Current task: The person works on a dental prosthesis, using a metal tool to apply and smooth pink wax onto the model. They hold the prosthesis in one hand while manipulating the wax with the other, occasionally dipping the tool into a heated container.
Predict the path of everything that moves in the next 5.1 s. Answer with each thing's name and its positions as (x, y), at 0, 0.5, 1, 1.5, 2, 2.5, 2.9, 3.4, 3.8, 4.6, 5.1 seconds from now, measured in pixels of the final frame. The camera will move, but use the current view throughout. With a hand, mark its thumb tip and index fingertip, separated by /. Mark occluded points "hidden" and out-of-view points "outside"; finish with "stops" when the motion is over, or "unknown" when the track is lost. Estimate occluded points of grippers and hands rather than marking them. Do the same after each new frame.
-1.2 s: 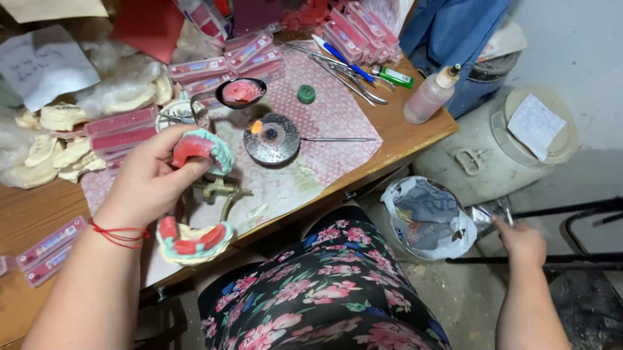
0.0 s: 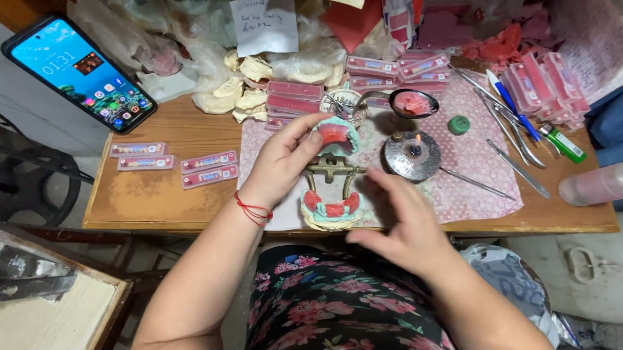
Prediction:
dental articulator with teal and pink wax models: (332, 175) (332, 187) (335, 191) (336, 192) (345, 185) (332, 173) stops
pink plastic case of denture teeth: (208, 160) (208, 160) (208, 160) (208, 160) (208, 160) (208, 160) (208, 160) (158, 180) (151, 181) stops
pink plastic case of denture teeth: (210, 176) (210, 176) (210, 176) (210, 176) (210, 176) (210, 176) (210, 176) (206, 176) (223, 187) (219, 182) (233, 163)
left hand: (317, 128)/(330, 107) (323, 182)/(327, 150) (323, 193)/(328, 166) (326, 194)/(330, 167) (317, 180)/(321, 152) (294, 170)/(283, 132) (223, 215)/(206, 179) (176, 207)/(148, 175) (219, 198)/(213, 181) (217, 199)/(207, 177) (229, 178)/(228, 179)
right hand: (347, 237)/(371, 168) (345, 224)/(366, 158) (346, 222)/(361, 167) (346, 222)/(363, 166) (355, 221)/(364, 155) (367, 223)/(395, 156) (264, 269)/(249, 258) (228, 180)/(206, 155) (236, 193)/(225, 179) (241, 182)/(226, 173) (259, 202)/(238, 174)

